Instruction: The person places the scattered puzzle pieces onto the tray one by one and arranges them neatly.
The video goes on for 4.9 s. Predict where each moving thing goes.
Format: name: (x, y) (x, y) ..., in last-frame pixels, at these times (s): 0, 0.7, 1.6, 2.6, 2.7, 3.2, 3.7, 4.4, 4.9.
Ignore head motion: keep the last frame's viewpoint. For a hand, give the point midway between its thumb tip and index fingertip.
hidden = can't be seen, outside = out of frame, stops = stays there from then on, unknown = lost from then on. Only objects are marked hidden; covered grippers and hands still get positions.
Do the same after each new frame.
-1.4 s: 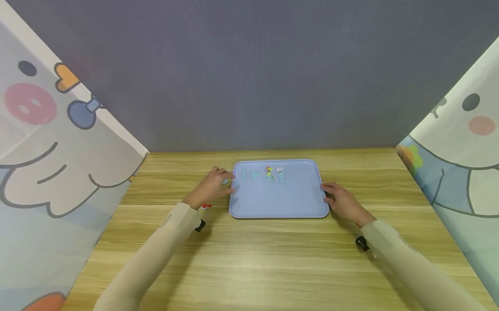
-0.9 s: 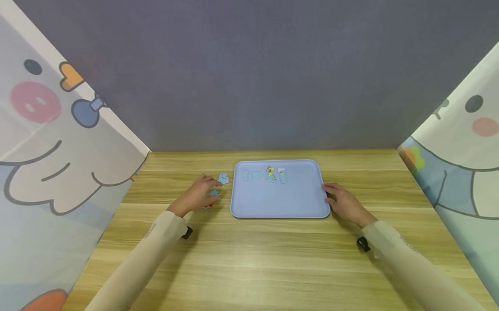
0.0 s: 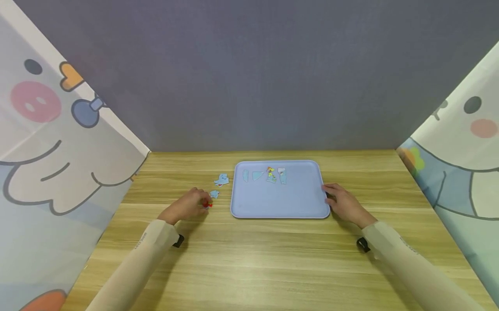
red puzzle piece: (207, 205) (207, 204) (209, 214) (207, 212) (207, 212) (218, 202) (235, 193) (264, 179) (277, 176)
left hand: (206, 213) (204, 210) (207, 215) (206, 218) (206, 217) (215, 208) (233, 200) (263, 184) (278, 180)

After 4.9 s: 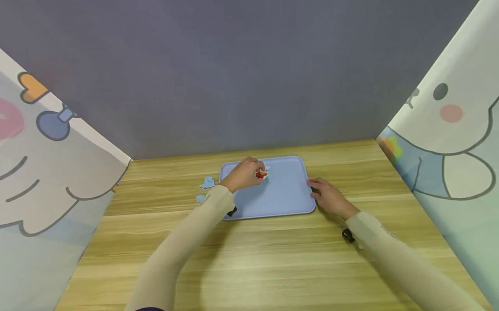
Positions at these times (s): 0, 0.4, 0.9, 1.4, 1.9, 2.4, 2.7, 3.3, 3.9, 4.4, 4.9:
red puzzle piece: (262, 175) (270, 174) (278, 173) stops
left hand: (263, 179) (273, 177) (280, 176) (278, 174) (266, 176) (247, 175) (231, 178) (209, 184) (205, 187) stops

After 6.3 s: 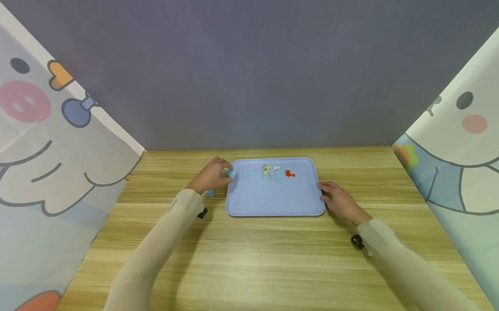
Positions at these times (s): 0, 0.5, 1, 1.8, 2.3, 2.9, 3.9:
light blue puzzle piece: (231, 174) (247, 169) (269, 169) (299, 173) stops
left hand: (231, 177) (251, 174) (272, 174) (301, 176) (307, 179) (299, 170) (231, 172)

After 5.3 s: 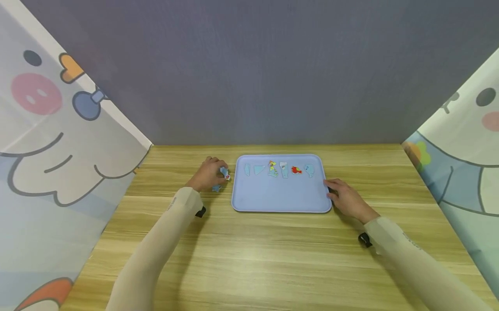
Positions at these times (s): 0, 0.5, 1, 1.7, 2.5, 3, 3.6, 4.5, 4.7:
blue puzzle piece with red and white tip: (225, 173) (240, 184) (244, 189) stops
left hand: (225, 177) (240, 188) (244, 193) (242, 190) (219, 194) (213, 194) (213, 194) (216, 195) (218, 193)

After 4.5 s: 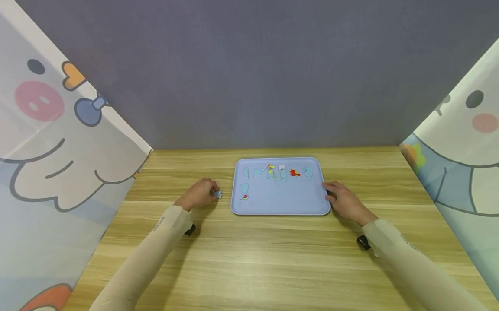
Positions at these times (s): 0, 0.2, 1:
small light blue puzzle piece: (218, 194) (221, 193) (249, 192)
left hand: (215, 198) (217, 196) (245, 195)

